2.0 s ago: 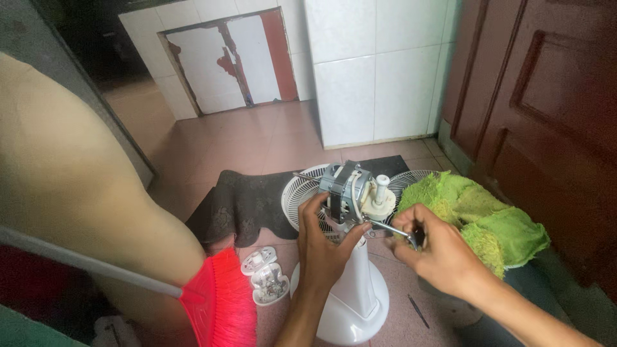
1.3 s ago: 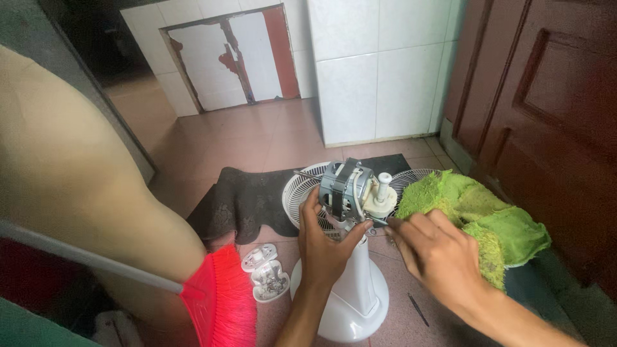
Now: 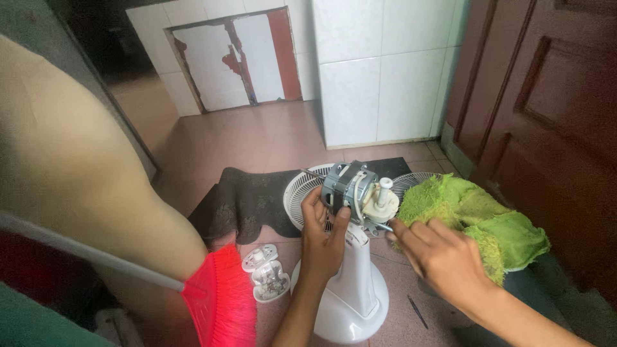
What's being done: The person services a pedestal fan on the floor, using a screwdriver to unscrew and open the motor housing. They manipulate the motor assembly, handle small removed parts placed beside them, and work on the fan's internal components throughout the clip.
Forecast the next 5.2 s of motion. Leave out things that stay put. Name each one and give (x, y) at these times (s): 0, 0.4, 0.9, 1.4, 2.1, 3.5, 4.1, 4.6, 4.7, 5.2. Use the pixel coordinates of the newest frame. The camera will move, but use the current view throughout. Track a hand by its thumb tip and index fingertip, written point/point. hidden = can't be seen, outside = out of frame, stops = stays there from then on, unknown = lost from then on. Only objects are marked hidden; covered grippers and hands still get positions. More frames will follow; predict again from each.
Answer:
metal screwdriver with black handle: (386, 227) (380, 228) (383, 231) (381, 228) (395, 238) (316, 305) (314, 300) (316, 280) (317, 274) (316, 254)
left hand: (346, 210)/(326, 186) (343, 209)/(325, 188) (345, 209)/(329, 185) (345, 209)/(330, 188) (335, 210)/(318, 182) (281, 298)/(286, 292) (283, 290)/(281, 284) (283, 268)/(283, 268) (286, 264)/(285, 269) (301, 251)/(307, 256)
right hand: (397, 244)/(392, 222) (386, 238)/(382, 229) (396, 248)/(392, 234) (386, 241)/(384, 231) (384, 243)/(387, 236) (319, 311)/(320, 312) (314, 307)/(316, 311) (308, 288)/(328, 298) (309, 280)/(330, 293) (308, 262)/(313, 252)

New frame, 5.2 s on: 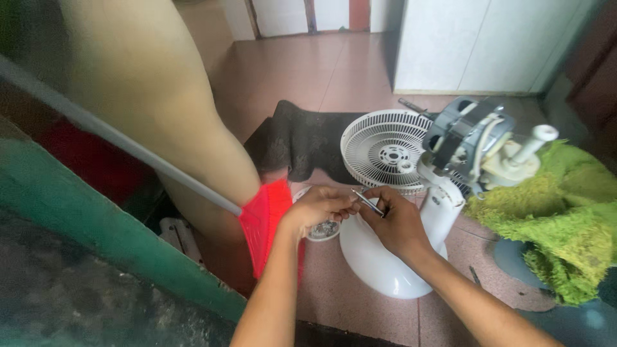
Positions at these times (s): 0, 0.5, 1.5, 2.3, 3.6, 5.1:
metal screwdriver with black handle: (370, 204) (392, 209) (470, 218) (476, 189) (474, 224) (468, 214)
pedestal fan with exposed motor: (477, 142) (477, 142) (477, 142) (436, 151) (418, 151) (418, 151)
small silver screw: (354, 200) (370, 195) (452, 199) hidden (455, 204) (445, 194)
left hand: (353, 198)/(358, 204) (371, 187)/(373, 198) (437, 202)/(438, 208) (398, 179)/(375, 141) (430, 210)/(436, 201) (436, 218)/(440, 211)
right hand: (361, 210)/(367, 202) (382, 211)/(380, 190) (454, 219)/(457, 210) (466, 199)/(450, 186) (459, 229)/(463, 214) (454, 221)/(459, 205)

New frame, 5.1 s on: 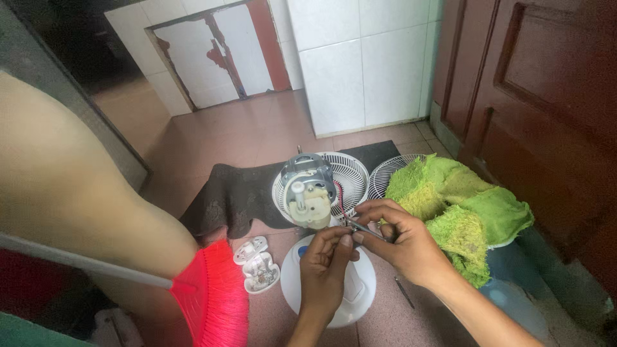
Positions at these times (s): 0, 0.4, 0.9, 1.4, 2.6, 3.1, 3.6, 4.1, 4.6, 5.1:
metal screwdriver with black handle: (367, 230) (367, 229) (362, 233) (371, 240) (390, 234) (380, 230) (378, 229) (380, 224) (387, 218) (385, 222)
small black capacitor with red wires: (348, 237) (348, 237) (351, 238) (351, 239) (357, 235) (357, 232) (361, 230) (364, 227) (368, 224) (368, 223)
small silver screw: (346, 219) (345, 218) (346, 224) (348, 225) hidden (358, 220) (355, 217) (359, 212) (367, 205) (365, 207)
left hand: (348, 241)/(352, 233) (346, 240)/(349, 228) (339, 236)/(347, 225) (342, 232)/(352, 225) (347, 231)/(352, 227) (354, 232)/(352, 221) (352, 229)/(355, 215) (355, 226)/(357, 214) (359, 221)/(359, 207) (360, 220)/(364, 211)
right hand: (359, 239)/(359, 225) (357, 237)/(357, 225) (358, 246)/(350, 218) (357, 246)/(360, 209) (373, 243)/(367, 216) (370, 237)/(366, 218) (369, 234)/(364, 218) (372, 229)/(367, 214) (377, 223)/(374, 212) (376, 223)/(376, 209)

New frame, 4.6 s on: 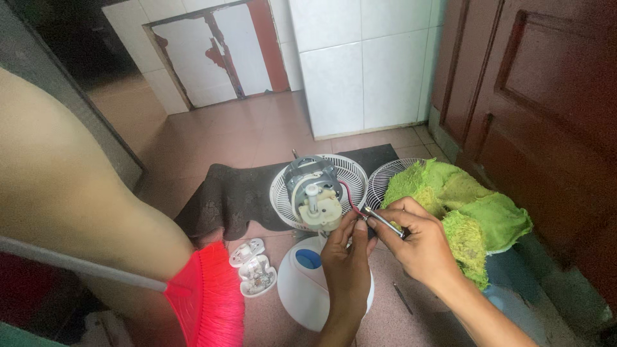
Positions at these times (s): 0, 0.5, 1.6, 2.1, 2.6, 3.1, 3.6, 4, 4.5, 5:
metal screwdriver with black handle: (387, 223) (385, 226) (378, 225) (372, 214) (364, 226) (358, 230) (364, 205) (374, 217) (369, 221) (360, 215)
small black capacitor with red wires: (367, 228) (367, 227) (361, 227) (356, 219) (345, 228) (350, 231) (356, 235) (354, 225) (330, 229) (348, 227)
small silver screw: (367, 209) (365, 211) (358, 212) (351, 215) (344, 217) (337, 220) hidden hidden hidden hidden
left hand: (359, 225)/(358, 211) (360, 224)/(363, 214) (354, 228)/(359, 215) (342, 228)/(341, 226) (343, 243)/(331, 232) (346, 238)/(339, 231) (352, 246)/(338, 237) (348, 229)/(337, 214) (318, 229)/(314, 213) (354, 235)/(345, 237)
right hand: (377, 227)/(374, 217) (376, 227)/(376, 213) (370, 230)/(374, 220) (375, 228)/(375, 221) (365, 239)/(367, 231) (353, 238)/(357, 233) (368, 214)/(365, 217) (372, 212)/(370, 215) (365, 222)/(345, 212) (361, 224)/(361, 225)

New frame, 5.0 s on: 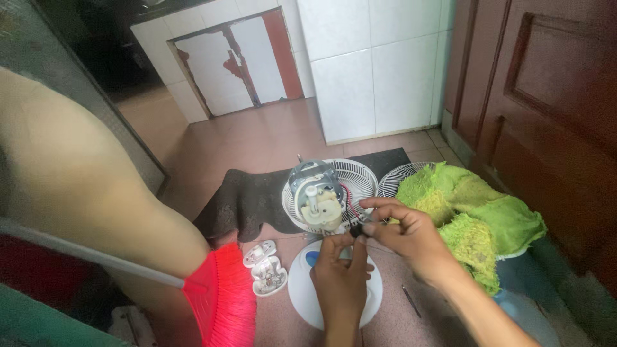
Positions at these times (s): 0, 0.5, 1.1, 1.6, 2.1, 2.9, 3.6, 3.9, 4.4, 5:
metal screwdriver with black handle: (369, 219) (358, 206) (361, 224) (360, 207) (354, 216) (367, 217) (353, 217) (353, 215) (356, 218) (354, 208)
small black capacitor with red wires: (358, 230) (351, 230) (355, 233) (355, 228) (346, 227) (343, 230) (343, 230) (344, 231) stops
left hand: (363, 239)/(354, 241) (350, 241)/(341, 247) (355, 243)/(350, 254) (332, 192)/(326, 172) (311, 201)/(305, 176) (325, 231)/(288, 199) (319, 224)/(292, 189) (322, 227)/(294, 191) (324, 226)/(295, 191) (336, 237)/(292, 192)
right hand: (371, 227)/(370, 228) (362, 218)/(354, 210) (366, 235)/(360, 237) (364, 217)/(364, 225) (354, 227)/(350, 227) (359, 224)/(358, 222) (343, 223)/(343, 215) (344, 221)/(342, 215) (345, 220)/(345, 212) (343, 215)/(342, 193)

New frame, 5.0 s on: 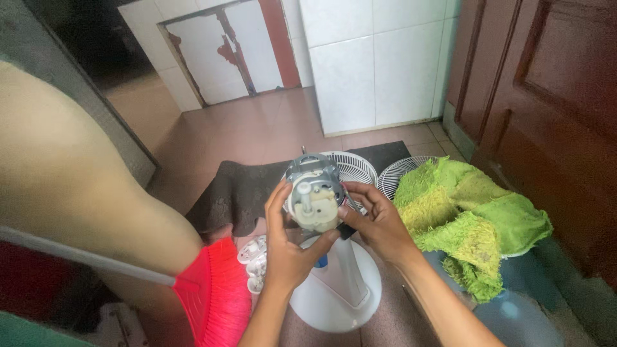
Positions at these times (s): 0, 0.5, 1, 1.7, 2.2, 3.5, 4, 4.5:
metal screwdriver with black handle: (353, 203) (349, 204) (348, 204) (363, 230) (360, 224) (367, 217) (374, 216) (367, 212)
pedestal fan with exposed motor: (314, 191) (311, 195) (308, 194) (317, 191) (320, 190) (331, 188) stops
left hand: (335, 234)/(289, 186) (334, 217)/(283, 189) (330, 219)/(279, 187) (341, 217)/(290, 189) (345, 218)/(294, 190) (356, 212)/(306, 187) stops
right hand: (342, 211)/(341, 188) (338, 213)/(333, 190) (337, 214)/(335, 194) (361, 234)/(363, 222) (357, 230)/(359, 223) (365, 225)/(374, 221) (372, 226)/(380, 220) (377, 226)/(380, 224)

